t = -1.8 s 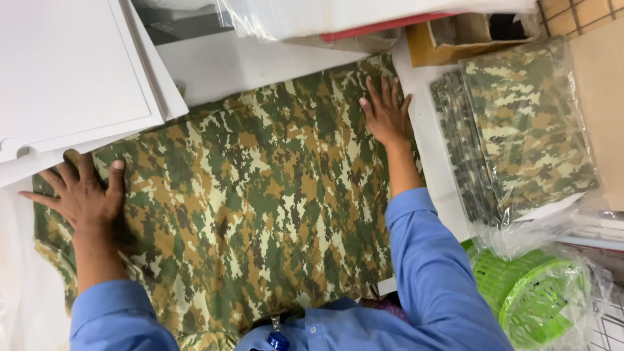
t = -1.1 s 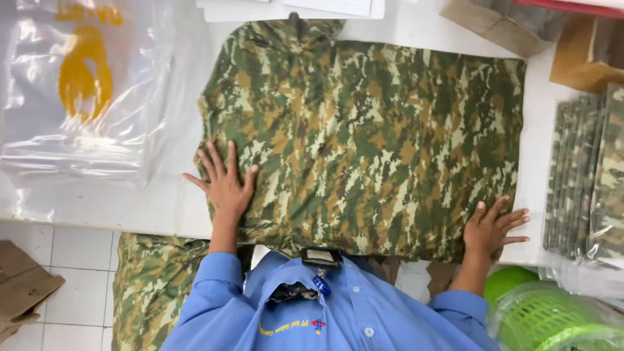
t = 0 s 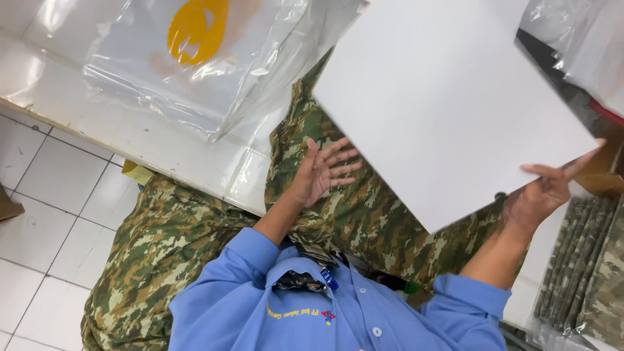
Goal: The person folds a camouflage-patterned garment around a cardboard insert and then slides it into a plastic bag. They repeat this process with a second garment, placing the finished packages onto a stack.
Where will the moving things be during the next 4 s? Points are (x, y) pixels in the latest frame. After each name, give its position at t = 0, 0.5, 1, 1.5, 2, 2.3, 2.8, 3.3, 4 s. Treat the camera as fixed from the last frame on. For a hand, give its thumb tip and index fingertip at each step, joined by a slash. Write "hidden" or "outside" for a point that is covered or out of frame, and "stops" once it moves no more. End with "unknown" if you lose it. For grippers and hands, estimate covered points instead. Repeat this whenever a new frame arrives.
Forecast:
camouflage T-shirt: (375, 210) (375, 210) (420, 126) (437, 163) (443, 167) (443, 167) (428, 209) (447, 196) (441, 166)
white cardboard insert: (449, 107) (403, 180) (398, 184) (370, 148) (358, 148) (352, 144) (305, 110) stops
left hand: (312, 149)/(348, 144) (339, 191)/(337, 189) (272, 150)/(269, 142) (269, 160)/(260, 159) (272, 165)/(262, 163) (274, 181)/(259, 182) (310, 253)/(282, 246) (357, 143)/(358, 150) (301, 151)/(286, 151)
right hand: (531, 174)/(520, 173) (461, 220)/(475, 217) (452, 221)/(470, 211) (423, 185)/(446, 172) (410, 179)/(433, 168) (434, 200)/(468, 196) (486, 313)/(508, 325) (547, 251)/(538, 249) (391, 154)/(431, 134)

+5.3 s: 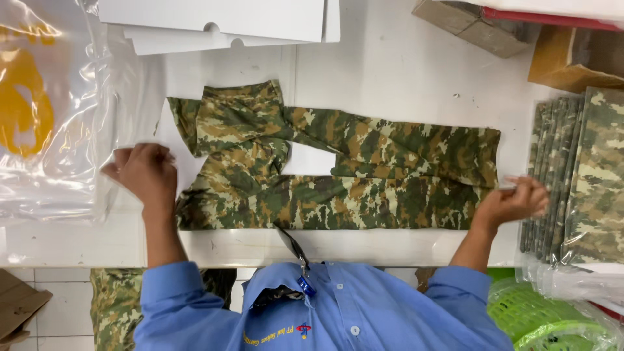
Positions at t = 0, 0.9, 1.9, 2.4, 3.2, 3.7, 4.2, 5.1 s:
camouflage T-shirt: (346, 166) (320, 169) (347, 163) (331, 180) (311, 181) (260, 196) (270, 197) (334, 169)
small clear plastic clip: hidden hidden hidden hidden (257, 135) (178, 170) (187, 167) (198, 169)
left hand: (163, 164)/(175, 160) (200, 200)/(183, 204) (213, 166)/(202, 168) (200, 173)/(191, 174) (199, 177)/(183, 171) (190, 181)/(161, 169) (192, 180)/(172, 180) (297, 194)/(266, 161)
right hand: (511, 186)/(504, 181) (210, 194)/(203, 183) (254, 167)/(250, 162) outside (265, 136)/(260, 132) (174, 173)/(173, 172) (186, 166)/(183, 174) (476, 183)/(491, 190)

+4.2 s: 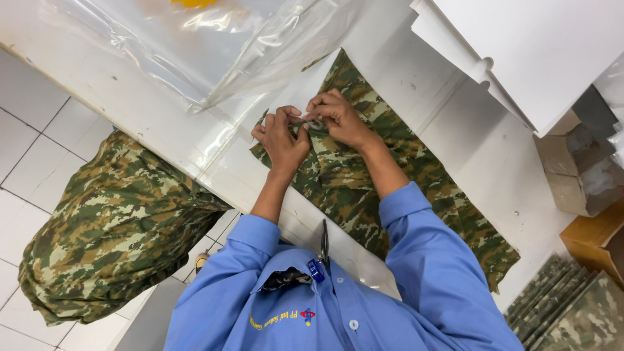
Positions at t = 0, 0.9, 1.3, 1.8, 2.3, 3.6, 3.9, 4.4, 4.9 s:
camouflage T-shirt: (366, 195) (396, 196) (414, 221) (343, 155) (363, 193) (374, 184) (373, 181) (426, 171) (412, 167)
white cardboard insert: (297, 93) (297, 93) (297, 93) (351, 108) (400, 121) (406, 107) (402, 101) (379, 104) (359, 221)
left hand: (308, 133)/(299, 123) (390, 208)/(389, 167) (297, 182)/(289, 154) (281, 141)/(273, 128) (367, 130)/(359, 128) (372, 112)/(366, 109) (364, 105)/(358, 104) (352, 152)/(339, 144) (351, 200)/(343, 191)
right hand: (315, 119)/(309, 125) (485, 281)/(490, 292) (511, 253)/(566, 225) (385, 164)/(400, 153) (437, 167)/(440, 167) (451, 139)/(454, 143) (455, 134)/(454, 137) (405, 118)/(420, 109) (421, 237)/(426, 223)

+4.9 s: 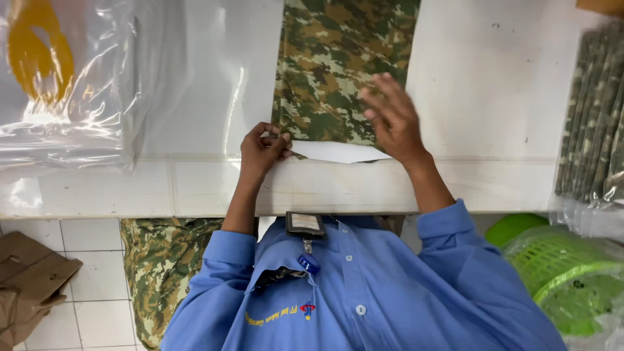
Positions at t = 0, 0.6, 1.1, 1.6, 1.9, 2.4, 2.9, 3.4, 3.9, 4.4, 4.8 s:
camouflage T-shirt: (341, 68) (337, 78) (334, 82) stops
white cardboard insert: (338, 152) (331, 169) (338, 172) stops
clear plastic bag with yellow logo: outside outside outside outside (543, 21) (313, 82) (340, 88) (322, 89) (321, 89) (315, 70) (373, 75)
left hand: (291, 141)/(282, 138) (278, 145)/(267, 147) (359, 81)/(345, 83) (527, 21)/(510, 5) outside (191, 43)/(163, 49) (371, 160)/(374, 140) (369, 125)/(371, 101) (389, 110)/(386, 108) (392, 94)/(424, 44) (356, 69)/(358, 66)
right hand: (366, 127)/(362, 110) (383, 157)/(397, 158) outside outside (538, 29)/(570, 6) (404, 89)/(425, 72) (414, 91)/(424, 93) (398, 135)/(399, 135) (393, 111)/(399, 117) (415, 86)/(405, 84) (450, 127)/(458, 108)

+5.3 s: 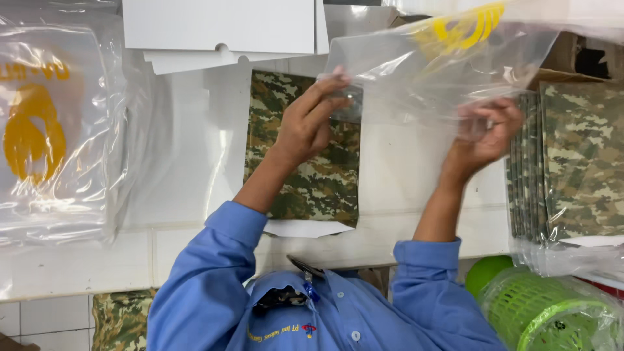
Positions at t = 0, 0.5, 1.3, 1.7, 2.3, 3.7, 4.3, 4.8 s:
camouflage T-shirt: (304, 151) (304, 151) (293, 167) (301, 166) (320, 178) (324, 175) (322, 186) (317, 165)
white cardboard insert: (307, 228) (307, 228) (302, 245) (298, 244) (305, 248) (337, 250) (349, 263) (332, 239)
clear plastic bag with yellow logo: (439, 63) (356, 49) (333, 98) (346, 80) (345, 81) (325, 97) (320, 184) (318, 173)
left hand: (320, 108)/(343, 103) (252, 108)/(247, 98) (257, 129)/(232, 118) (248, 101)/(250, 101) (280, 109)/(282, 110) (265, 146)/(261, 152) (282, 296)/(274, 296) (280, 293)/(275, 293)
right hand: (455, 113)/(466, 118) (366, 75)/(371, 76) (308, 137)/(304, 123) (285, 80)/(283, 67) (276, 92)/(275, 97) (376, 126)/(374, 130) (386, 260)/(387, 258) (387, 261)/(386, 266)

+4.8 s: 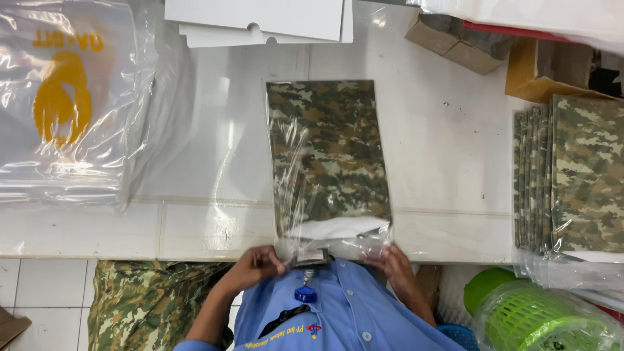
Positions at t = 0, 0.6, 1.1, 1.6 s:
camouflage T-shirt: (329, 156) (371, 150) outside (609, 180)
white cardboard insert: (336, 228) (429, 209) outside outside
clear plastic bag with yellow logo: (329, 164) (371, 157) outside (605, 188)
left hand: (281, 275)/(276, 273) (379, 242)/(366, 228) (443, 250)/(457, 215) (409, 223)/(410, 209)
right hand: (388, 258)/(386, 263) (412, 223)/(435, 217) outside (618, 261)/outside

